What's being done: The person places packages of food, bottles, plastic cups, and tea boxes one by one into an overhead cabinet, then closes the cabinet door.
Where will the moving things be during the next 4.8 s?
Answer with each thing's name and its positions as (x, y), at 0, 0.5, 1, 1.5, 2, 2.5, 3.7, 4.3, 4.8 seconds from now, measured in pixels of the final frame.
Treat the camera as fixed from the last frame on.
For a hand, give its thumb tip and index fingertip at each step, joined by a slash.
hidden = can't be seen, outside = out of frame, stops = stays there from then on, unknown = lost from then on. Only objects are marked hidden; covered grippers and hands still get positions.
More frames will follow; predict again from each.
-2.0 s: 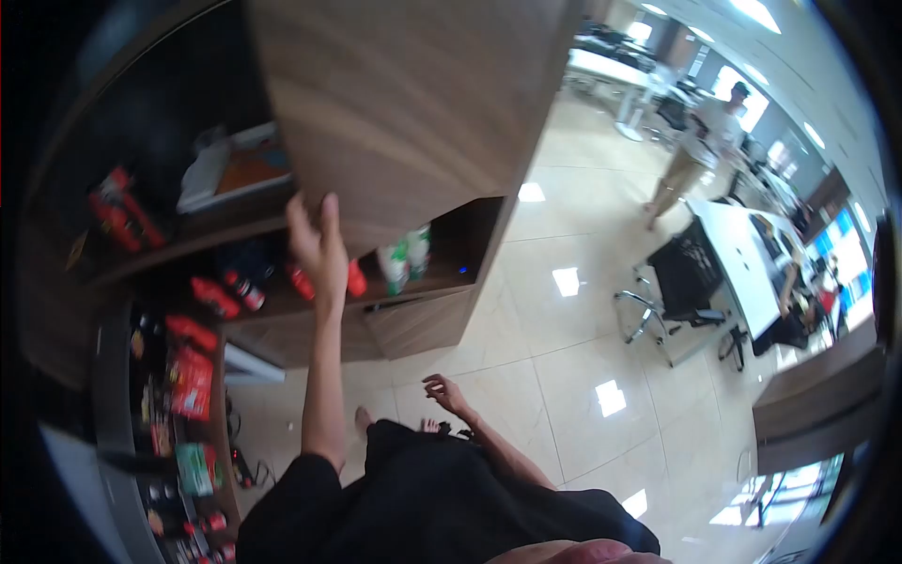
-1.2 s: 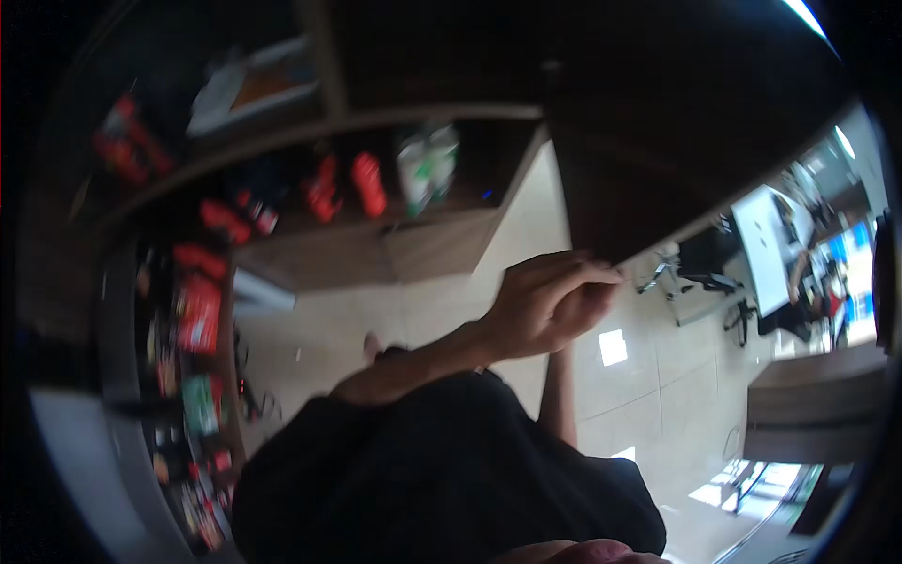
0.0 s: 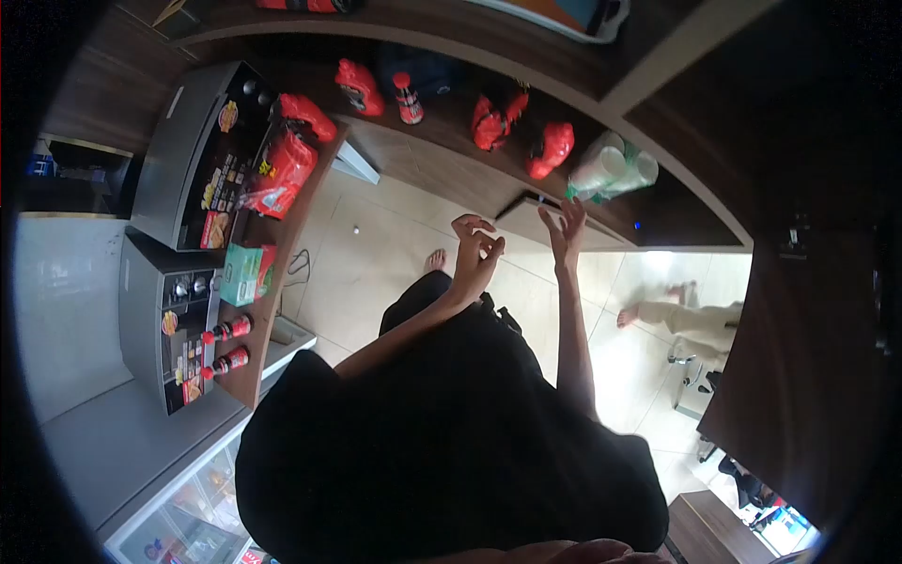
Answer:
large red sauce bottle: (551, 149) (548, 153) (597, 258) (788, 242) (810, 177) (811, 143) (811, 103) stops
left hand: (499, 241)/(489, 230) (450, 201)/(437, 186) (544, 292)/(572, 227) (710, 261)/(735, 184) (746, 196)/(753, 125) (759, 162)/(759, 107) (758, 98)/(755, 97) (737, 137)/(737, 117) (605, 257)/(614, 235)
right hand: (543, 211)/(575, 197) (532, 157)/(564, 158) (576, 254)/(612, 259) (758, 227)/(789, 246) (787, 155)/(810, 169) (793, 120)/(809, 139) (772, 118)/(772, 113) (744, 152)/(750, 137) (671, 232)/(696, 231)

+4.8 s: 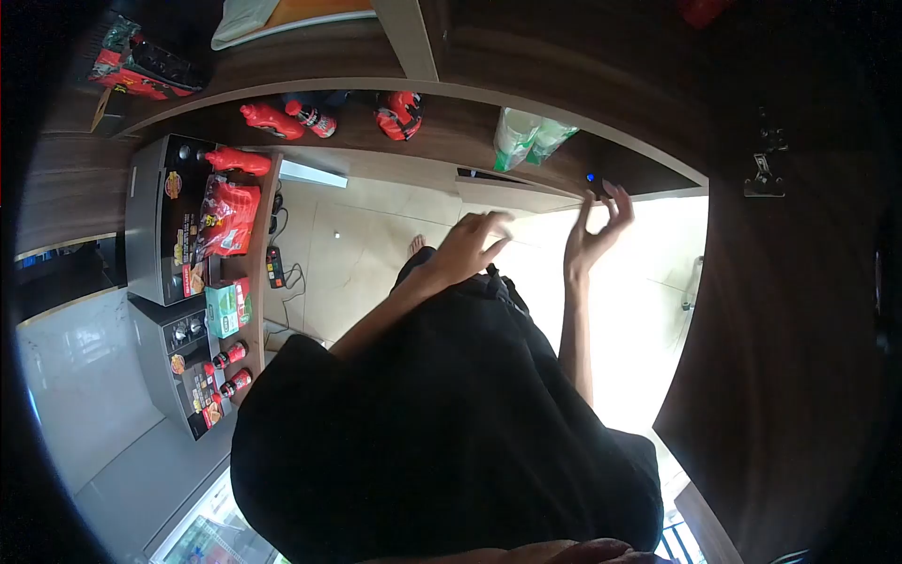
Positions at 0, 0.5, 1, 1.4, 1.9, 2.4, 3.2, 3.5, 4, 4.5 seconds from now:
wrapped pack of white cups: (551, 138) (541, 140) (578, 183) (569, 305) (716, 87) outside hidden hidden hidden hidden
left hand: (507, 240)/(510, 214) (471, 204)/(470, 187) (489, 242)/(495, 225) (511, 312)/(559, 233) (623, 159)/(586, 16) outside outside (600, 40)/(587, 7) (416, 219)/(424, 205) (395, 216)/(391, 196)
right hand: (589, 193)/(622, 186) (547, 128)/(568, 106) (569, 207)/(596, 185) (565, 351)/(617, 323) (606, 177)/(695, 157) outside outside (617, 44)/(637, 21) (500, 161)/(558, 147) (531, 156)/(544, 147)

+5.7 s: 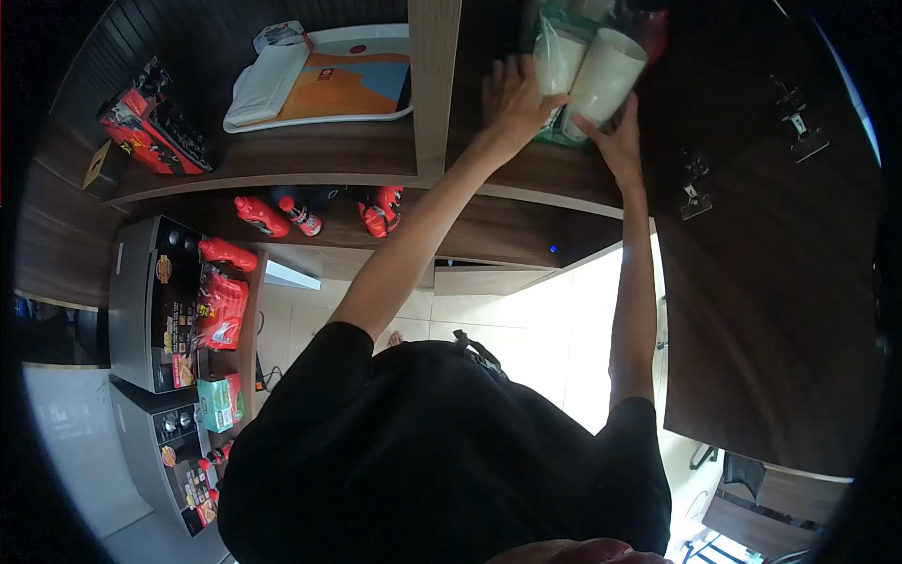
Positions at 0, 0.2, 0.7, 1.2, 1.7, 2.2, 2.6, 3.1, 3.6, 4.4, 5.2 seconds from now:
wrapped pack of white cups: (585, 73) (571, 50) (567, 30) (574, 35) (568, 41) (568, 41) (568, 41) (568, 41) (568, 41) hidden hidden
red and black G7 coffee bag: (381, 210) (381, 210) (381, 210) (381, 210) (381, 210) (381, 210) (381, 209) (430, 307) (599, 272) (612, 71) (577, 67)
left hand: (569, 101)/(525, 59) (561, 83)/(518, 50) (549, 66)/(519, 38) (550, 66)/(517, 23) (561, 151)/(524, 112) (423, 273)/(386, 255) (373, 200)/(375, 208) (415, 285)/(414, 283) (518, 239)/(534, 228) (590, 44)/outside (486, 240)/(489, 216)
right hand: (574, 118)/(615, 84) (566, 93)/(602, 67) (567, 72)/(601, 53) (582, 89)/(612, 62) (591, 179)/(593, 155) (467, 326)/(463, 305) (451, 321)/(449, 308) (461, 341)/(470, 313) (499, 341)/(582, 298) (571, 147)/(654, 138) (503, 266)/(509, 243)

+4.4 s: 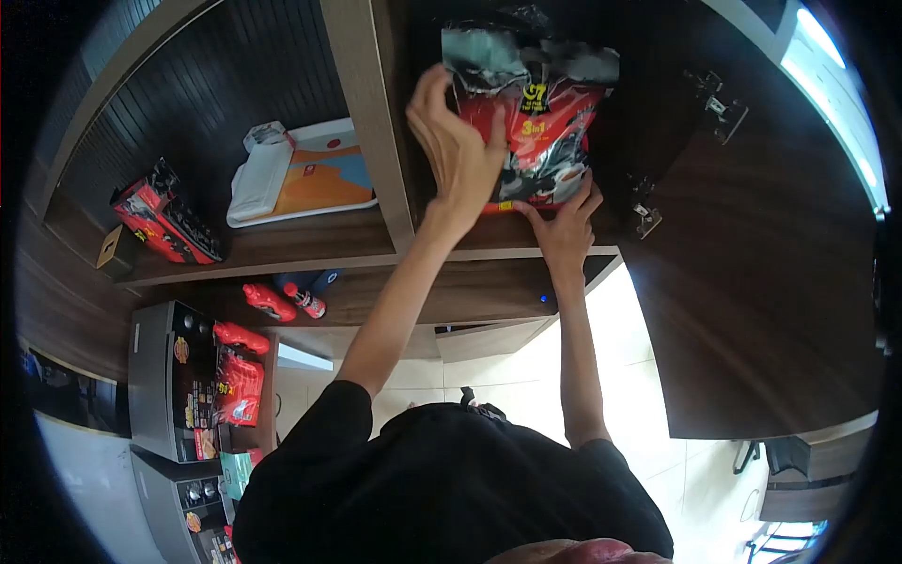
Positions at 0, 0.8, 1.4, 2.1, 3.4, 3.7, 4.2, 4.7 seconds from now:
red and black G7 coffee bag: (533, 127) (513, 124) stops
small dark sauce bottle with red cap: (306, 300) (306, 300) (301, 298) (430, 372) (596, 158) (595, 132) hidden hidden
left hand: (503, 111)/(451, 76) (465, 301)/(463, 279) (317, 301)/(295, 300) (433, 382)/(425, 356) (575, 206)/(575, 195) (575, 192)/(574, 180) (580, 232)/(574, 215) (396, 407)/(380, 403)
right hand: (520, 203)/(593, 173) (487, 321)/(488, 300) (357, 381)/(351, 368) (430, 395)/(444, 367) (575, 193)/(602, 183) (572, 173)/(590, 161) (567, 216)/(569, 193) (475, 397)/(466, 379)

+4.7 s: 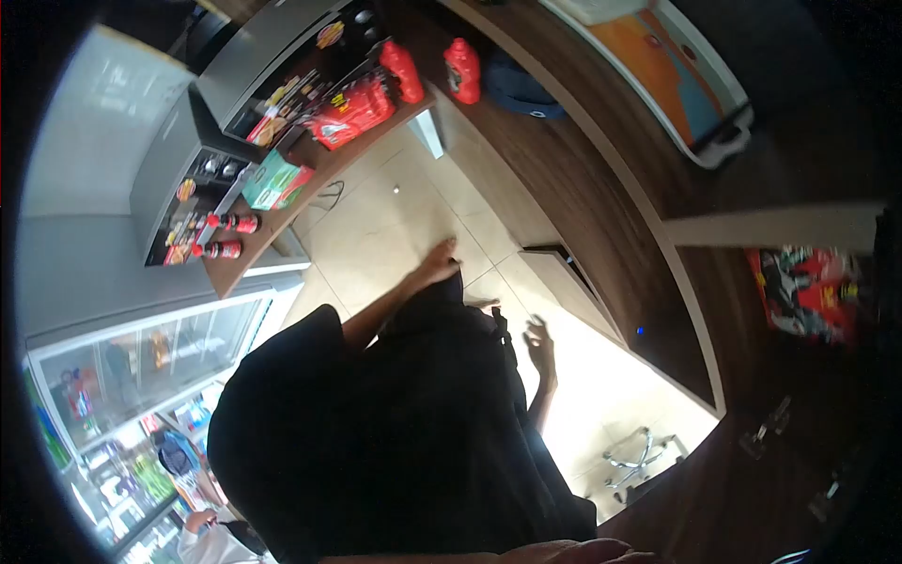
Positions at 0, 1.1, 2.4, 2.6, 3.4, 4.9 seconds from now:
large red sauce bottle: (462, 70) (458, 97) (750, 383) (768, 354) (784, 248) hidden
left hand: (465, 263)/(455, 245) (416, 143)/(408, 118) (703, 415)/(771, 332) (728, 394)/(784, 307) (707, 323)/(722, 311) (547, 242)/(538, 222)
right hand: (527, 334)/(539, 315) (444, 101)/(474, 85) (675, 390)/(729, 407) (701, 363)/(747, 382) (731, 274)/(756, 280) (635, 297)/(643, 292)

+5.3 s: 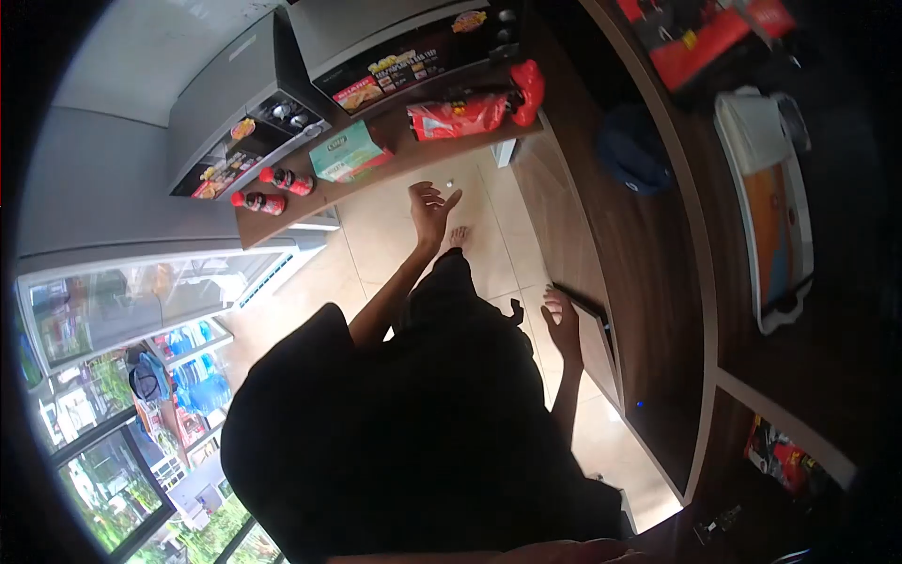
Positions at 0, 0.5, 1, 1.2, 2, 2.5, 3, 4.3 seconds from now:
large red sauce bottle: (526, 92) (531, 87) (562, 156) (584, 252) (727, 488) (776, 440) (798, 398) hidden
left hand: (461, 194)/(433, 184) (449, 180)/(439, 167) (502, 203)/(505, 167) (549, 280)/(573, 228) (682, 512)/(739, 467) (746, 471)/(776, 418) (736, 443)/(767, 419) (519, 324)/(523, 297)
right hand: (545, 307)/(550, 290) (521, 101)/(543, 83) (548, 157)/(576, 156) (572, 244)/(598, 257) (655, 481)/(692, 488) (713, 439)/(750, 454) (751, 401)/(765, 411) (606, 376)/(615, 369)

